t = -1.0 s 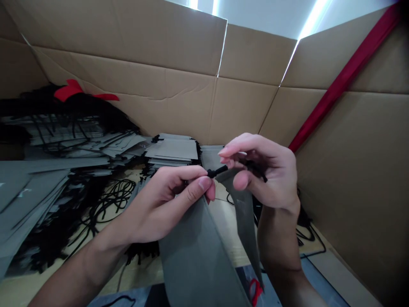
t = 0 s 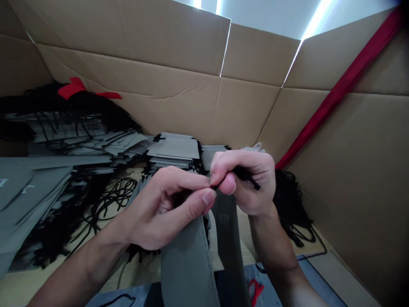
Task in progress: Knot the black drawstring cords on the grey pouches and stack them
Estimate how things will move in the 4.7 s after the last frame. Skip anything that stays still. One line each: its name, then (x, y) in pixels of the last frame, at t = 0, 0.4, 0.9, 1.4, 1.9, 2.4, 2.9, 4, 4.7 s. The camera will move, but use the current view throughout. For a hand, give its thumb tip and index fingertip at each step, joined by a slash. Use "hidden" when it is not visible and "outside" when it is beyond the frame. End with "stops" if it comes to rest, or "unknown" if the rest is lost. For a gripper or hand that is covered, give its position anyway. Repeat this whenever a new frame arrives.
grey INTEX drawstring pouch: (187, 254) (193, 249) (181, 259) (172, 255) (185, 255) (200, 255) (202, 256) (196, 248) (195, 239)
grey INTEX drawstring pouch: (228, 232) (231, 221) (228, 225) (239, 220) (225, 216) (219, 214) (219, 222) (226, 217) (233, 221)
left hand: (217, 190)/(196, 221) (208, 181)/(208, 199) (213, 195)/(196, 221) (209, 178)/(200, 209) (215, 178)/(210, 199) (217, 183)/(209, 203) (213, 183)/(203, 204) (208, 189)/(208, 204) (197, 183)/(204, 200)
right hand: (211, 194)/(210, 187) (211, 176)/(216, 170) (219, 178)/(219, 178) (216, 181)/(218, 160) (206, 178)/(210, 178) (211, 183)/(215, 182) (210, 189)/(212, 181) (207, 178)/(212, 177) (206, 183)/(216, 176)

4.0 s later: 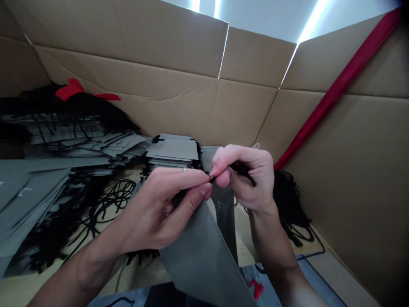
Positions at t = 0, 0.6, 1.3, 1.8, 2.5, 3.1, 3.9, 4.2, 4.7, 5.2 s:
grey INTEX drawstring pouch: (195, 249) (194, 240) (195, 205) (189, 190) (187, 182) (185, 215) (191, 218) (189, 217) (197, 237) (196, 235)
grey INTEX drawstring pouch: (225, 217) (231, 222) (239, 222) (253, 218) (224, 209) (234, 231) (235, 234) (234, 233) (236, 236) (230, 233)
left hand: (206, 191)/(207, 205) (195, 185)/(203, 201) (186, 173)/(201, 177) (182, 154)/(189, 154) (174, 141)/(173, 127) (202, 173)/(198, 158) (194, 180)/(211, 185) (197, 186)/(210, 197) (197, 186)/(205, 189) (199, 189)/(201, 190)
right hand: (205, 179)/(211, 179) (205, 184)/(215, 178) (211, 180)/(221, 165) (220, 182)/(231, 170) (217, 167)/(210, 171) (203, 184)/(212, 176) (215, 182)/(214, 181) (217, 184)/(214, 183) (214, 183)/(213, 178) (215, 185)/(212, 186)

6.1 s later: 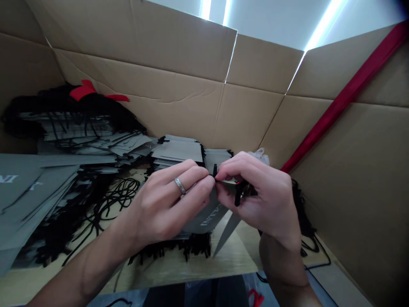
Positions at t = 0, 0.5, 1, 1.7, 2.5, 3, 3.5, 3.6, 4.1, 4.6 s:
grey INTEX drawstring pouch: (201, 215) (204, 244) (204, 219) (207, 250) (203, 226) (192, 243) (186, 246) (197, 229) (196, 224) (201, 217)
grey INTEX drawstring pouch: (228, 230) (241, 240) (239, 233) (244, 237) (251, 248) (246, 243) (244, 235) (242, 227) (237, 216) (243, 234)
left hand: (210, 185)/(210, 192) (206, 194)/(210, 199) (202, 198)/(209, 199) (209, 196)/(209, 204) (218, 195)/(217, 205) (205, 197)/(212, 212) (211, 192)/(214, 196) (209, 190)/(213, 194) (204, 186)/(213, 189) (209, 187)/(217, 191)
right hand: (221, 179)/(219, 186) (220, 193)/(223, 195) (221, 185)/(221, 190) (225, 194)/(228, 202) (211, 211)/(215, 184) (208, 214)/(223, 198) (211, 204)/(220, 185) (210, 197)/(221, 184) (228, 173)/(229, 182) (203, 205)/(217, 188)

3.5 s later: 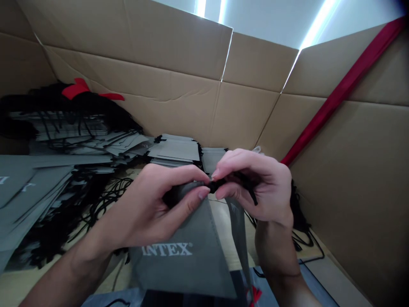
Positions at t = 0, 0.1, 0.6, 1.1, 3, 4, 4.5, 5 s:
grey INTEX drawstring pouch: (181, 243) (192, 226) (191, 221) (196, 214) (206, 233) (194, 239) (195, 226) (190, 229)
grey INTEX drawstring pouch: (238, 230) (236, 223) (231, 213) (237, 230) (233, 226) (234, 222) (237, 235) (236, 235)
left hand: (206, 190)/(210, 194) (204, 188)/(208, 192) (199, 184)/(209, 186) (204, 185)/(212, 189) unknown
right hand: (205, 202)/(215, 182) (205, 194)/(216, 181) (223, 171)/(223, 179) (198, 203)/(212, 185) (214, 185)/(214, 183) (206, 210)/(211, 185) (204, 217)/(215, 195) (194, 211)/(207, 192)

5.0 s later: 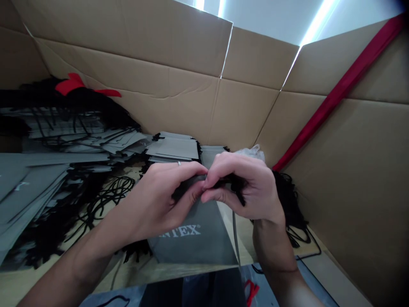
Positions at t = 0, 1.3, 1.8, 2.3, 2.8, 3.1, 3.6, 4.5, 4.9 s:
grey INTEX drawstring pouch: (189, 229) (181, 256) (182, 252) (176, 259) (169, 258) (171, 265) (172, 266) (183, 264) (180, 270)
grey INTEX drawstring pouch: (235, 235) (230, 241) (237, 231) (223, 221) (232, 219) (218, 211) (240, 230) (232, 242) (232, 250)
left hand: (203, 182)/(203, 194) (205, 194)/(202, 208) (207, 185)/(198, 204) (218, 189)/(209, 207) (206, 177)/(196, 204) (210, 181)/(202, 208) (212, 190)/(205, 216) (212, 198)/(205, 221) (216, 197)/(207, 221)
right hand: (193, 210)/(206, 191) (203, 213)/(214, 191) (200, 210)/(205, 182) (203, 200)/(209, 185) (209, 193)/(215, 172) (216, 180)/(220, 176) (204, 224)/(210, 190) (211, 225)/(214, 193) (233, 198)/(211, 190)

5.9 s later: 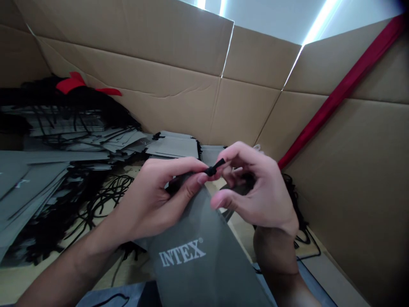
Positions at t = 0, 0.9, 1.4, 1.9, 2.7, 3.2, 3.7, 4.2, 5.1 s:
grey INTEX drawstring pouch: (192, 249) (162, 207) (165, 191) (170, 192) hidden hidden hidden hidden hidden
grey INTEX drawstring pouch: (244, 191) (254, 170) (246, 174) (234, 182) (201, 196) (182, 191) (180, 194) (177, 193) (168, 193)
grey INTEX drawstring pouch: hidden (255, 220) (253, 223) (250, 227) (247, 211) (226, 201) (225, 204) (225, 206) (226, 207)
left hand: (206, 176)/(211, 182) (149, 249)/(169, 220) (168, 208)/(177, 192) (184, 212)/(189, 194) (176, 187)/(170, 201) (158, 190)/(156, 183) (152, 195)/(151, 179) (153, 193)/(149, 180) (149, 189)/(143, 182)
right hand: (200, 201)/(216, 174) (284, 142)/(290, 146) (272, 144)/(279, 149) (252, 150)/(256, 153) (220, 181)/(229, 180) (203, 167)/(201, 164) (202, 172)/(202, 169) (202, 174)/(199, 167) (207, 179)/(204, 172)

